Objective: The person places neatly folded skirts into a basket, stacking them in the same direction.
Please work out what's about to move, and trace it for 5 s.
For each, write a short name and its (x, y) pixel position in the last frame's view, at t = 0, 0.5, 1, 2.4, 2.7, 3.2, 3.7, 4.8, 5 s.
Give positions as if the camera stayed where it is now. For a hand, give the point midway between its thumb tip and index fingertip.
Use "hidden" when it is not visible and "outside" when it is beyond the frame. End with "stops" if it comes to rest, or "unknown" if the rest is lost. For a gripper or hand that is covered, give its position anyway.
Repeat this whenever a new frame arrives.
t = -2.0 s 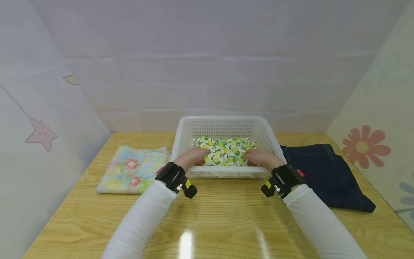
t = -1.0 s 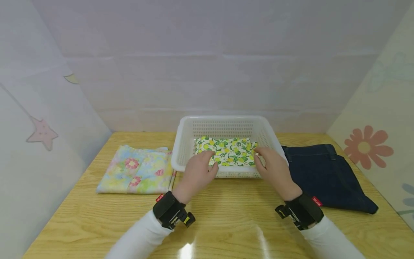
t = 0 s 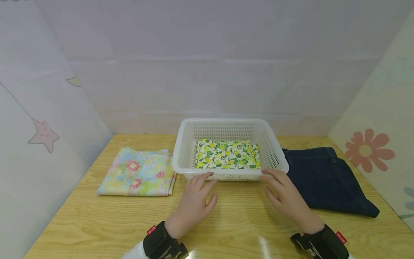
folded pastel floral skirt: (139, 173) (139, 173) (139, 173) (139, 173) (139, 173) (139, 173) (138, 174) (136, 192) (136, 198)
left hand: (221, 188) (217, 196) (213, 208) (180, 176) (162, 169) (160, 171) (159, 174) (155, 192) (157, 199)
right hand: (266, 183) (268, 198) (269, 208) (270, 212) stops

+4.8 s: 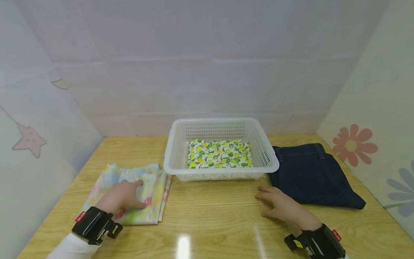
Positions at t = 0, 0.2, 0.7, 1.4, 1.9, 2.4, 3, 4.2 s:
folded pastel floral skirt: (127, 195) (127, 201) (144, 212) (149, 214) (165, 223) (188, 219) (199, 218) (203, 219)
left hand: (148, 195) (149, 201) (165, 211) (173, 216) (188, 231) (211, 225) (221, 223) (221, 220)
right hand: (262, 209) (262, 209) (262, 208) (255, 211) stops

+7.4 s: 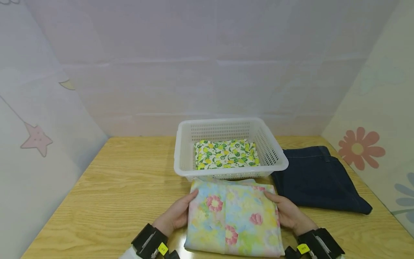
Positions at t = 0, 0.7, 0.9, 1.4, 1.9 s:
folded pastel floral skirt: (234, 217) (237, 215) (237, 214) (235, 201) (225, 167)
left hand: (208, 191) (207, 185) (206, 184) (203, 171) (195, 145)
right hand: (264, 192) (270, 185) (272, 184) (273, 169) (263, 143)

